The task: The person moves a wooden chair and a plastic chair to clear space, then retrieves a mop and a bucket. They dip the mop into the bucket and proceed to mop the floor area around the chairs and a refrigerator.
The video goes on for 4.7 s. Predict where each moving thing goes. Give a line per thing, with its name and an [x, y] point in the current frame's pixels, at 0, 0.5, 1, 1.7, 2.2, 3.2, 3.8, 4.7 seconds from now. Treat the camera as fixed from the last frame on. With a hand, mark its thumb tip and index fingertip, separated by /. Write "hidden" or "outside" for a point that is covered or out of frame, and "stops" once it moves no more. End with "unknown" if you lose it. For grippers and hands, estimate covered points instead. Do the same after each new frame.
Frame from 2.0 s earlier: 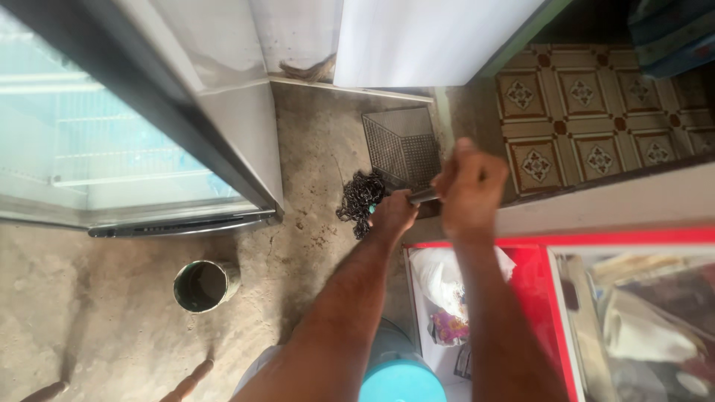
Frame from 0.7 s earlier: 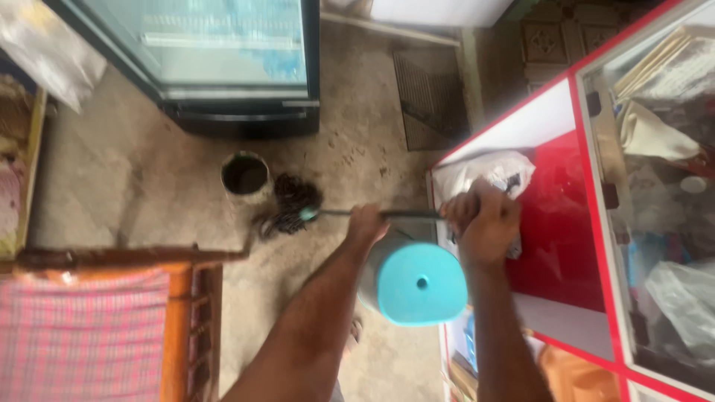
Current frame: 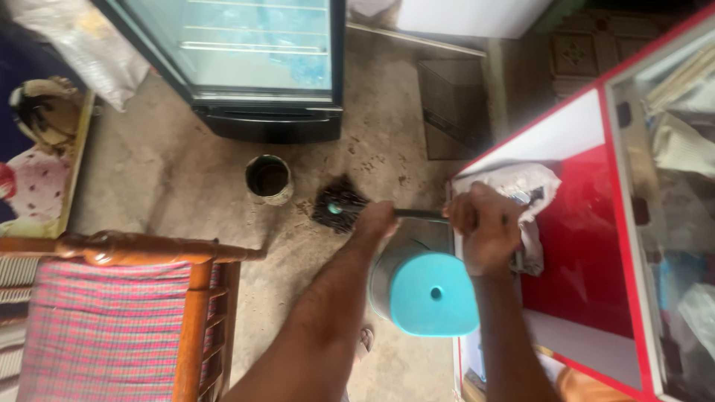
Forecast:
string mop with dark strands and long handle: [344, 209] [379, 208] [332, 245] [316, 228] [294, 218] [288, 220] [328, 263] [331, 231]
left hand: [396, 217]/[391, 218] [423, 221]/[420, 215] [413, 233]/[400, 215] [402, 200]/[402, 183] [391, 189]/[390, 173] [372, 209]/[378, 187] [372, 197]/[381, 191] [379, 177]/[380, 166]
right hand: [478, 189]/[471, 223] [429, 208]/[431, 242] [474, 179]/[457, 201] [345, 194]/[353, 186] [317, 179]/[323, 169] [297, 180]/[324, 152] [293, 190]/[319, 172] [299, 130]/[316, 128]

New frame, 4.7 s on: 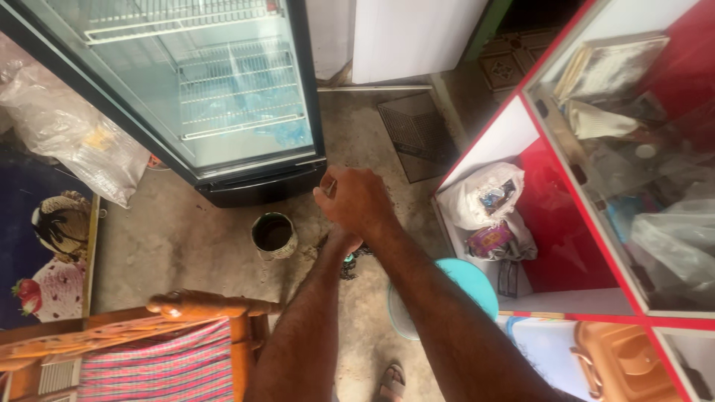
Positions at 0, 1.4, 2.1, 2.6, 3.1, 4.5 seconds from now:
string mop with dark strands and long handle: [350, 261] [317, 237] [298, 218] [297, 213] [270, 194] [207, 213]
left hand: [374, 213]/[372, 205] [333, 190]/[332, 184] [307, 181]/[301, 171] [308, 176]/[302, 165] [283, 167]/[268, 144] [249, 188]/[245, 198]
right hand: [316, 192]/[326, 188] [264, 151]/[267, 166] [248, 128]/[247, 144] [248, 122]/[247, 144] [235, 130]/[237, 153] [202, 163]/[223, 188]

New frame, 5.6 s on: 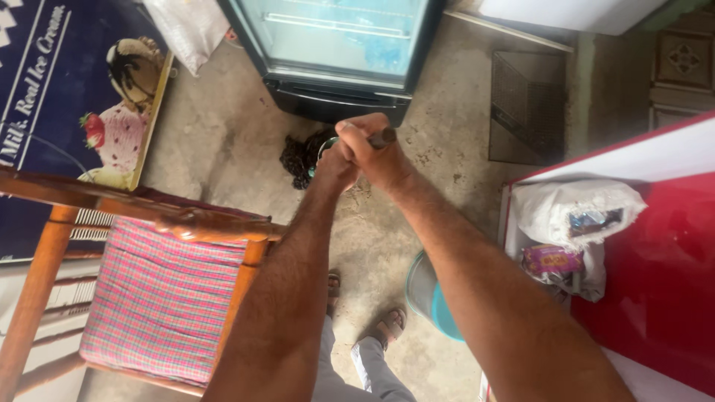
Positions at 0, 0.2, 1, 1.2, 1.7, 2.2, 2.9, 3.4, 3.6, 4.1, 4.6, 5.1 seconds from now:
string mop with dark strands and long handle: [304, 163] [332, 170] [411, 165] [391, 157] [284, 129] [208, 94] [218, 69] [194, 0] outside outside [120, 66] [112, 13]
left hand: [366, 146]/[357, 147] [402, 147]/[387, 156] [491, 146]/[471, 141] [463, 147]/[450, 139] [309, 108]/[305, 107] [276, 85]/[275, 83] [215, 14]/[215, 36] outside outside [185, 0]/[179, 4] [168, 26]/[165, 34] outside
right hand: [343, 128]/[356, 154] [387, 124]/[397, 154] [490, 136]/[493, 151] [439, 97]/[445, 139] [257, 39]/[270, 87] [209, 27]/[225, 68] outside outside outside outside outside outside

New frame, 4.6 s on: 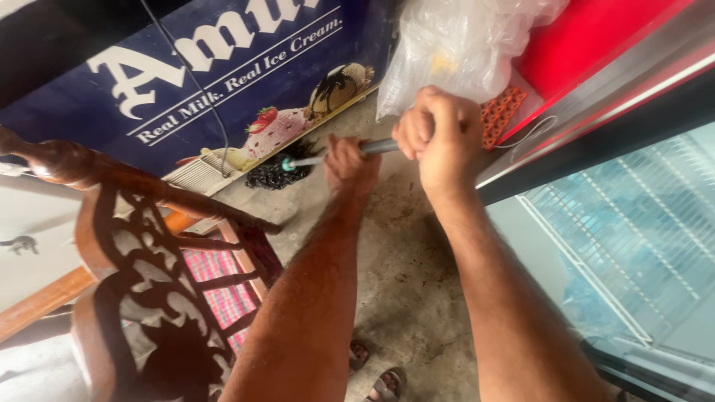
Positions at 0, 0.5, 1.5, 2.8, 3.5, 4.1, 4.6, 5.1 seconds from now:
string mop with dark strands and long handle: [307, 162] [347, 125] [368, 163] [356, 280] [392, 341] outside outside outside
left hand: [373, 142]/[363, 141] [413, 135]/[407, 125] [446, 157]/[436, 155] [428, 253]/[413, 246] [472, 334]/[461, 324] outside outside outside
right hand: [430, 93]/[431, 136] [454, 86]/[461, 131] [513, 127]/[508, 167] [547, 225]/[540, 255] outside outside outside outside

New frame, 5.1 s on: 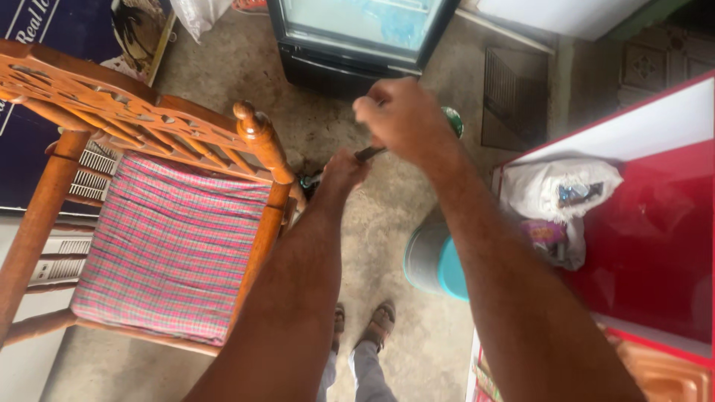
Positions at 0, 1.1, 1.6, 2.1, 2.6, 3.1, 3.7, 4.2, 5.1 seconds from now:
string mop with dark strands and long handle: [314, 180] [350, 215] [394, 272] [360, 335] [376, 324] [336, 338] [334, 272] [329, 292] [333, 306]
left hand: [371, 161]/[362, 169] [402, 207]/[398, 208] [446, 255]/[436, 258] [425, 307]/[419, 302] [453, 311]/[443, 307] [399, 305]/[401, 303] [376, 249]/[368, 252] [365, 272]/[360, 273] [410, 272]/[406, 267]
right hand: [357, 110]/[363, 120] [544, 200]/[479, 210] [508, 313]/[494, 344] [522, 390]/outside [529, 399]/outside [483, 369]/[472, 394] [464, 318]/[452, 334] [476, 305]/[459, 324] [534, 354]/[521, 383]

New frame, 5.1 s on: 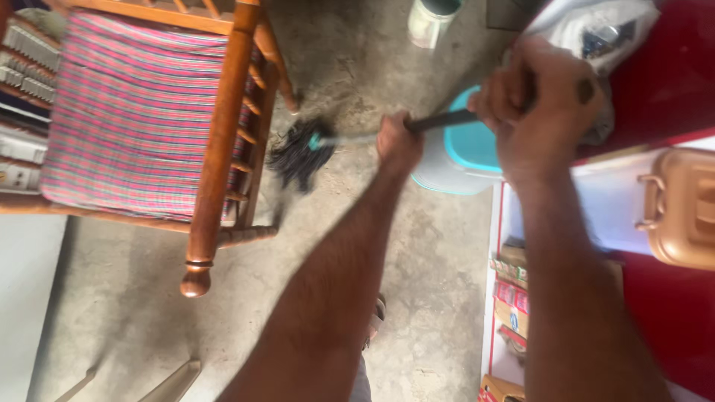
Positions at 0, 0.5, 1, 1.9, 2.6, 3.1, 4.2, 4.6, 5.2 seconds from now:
string mop with dark strands and long handle: [335, 141] [356, 144] [311, 211] [275, 352] [245, 395] outside [275, 352] [278, 337] [272, 295]
left hand: [419, 126]/[414, 124] [449, 93]/[447, 94] [413, 148]/[399, 130] [397, 265]/[382, 225] [369, 321]/[373, 289] outside/[343, 343] [371, 322]/[384, 290] [370, 319]/[383, 288] [385, 289]/[380, 252]
right hand: [540, 49]/[530, 105] [404, 79]/[410, 95] [319, 107]/[341, 123] [248, 352]/[277, 337] outside outside [313, 369]/[350, 339] [329, 333]/[353, 314] [336, 294]/[354, 285]

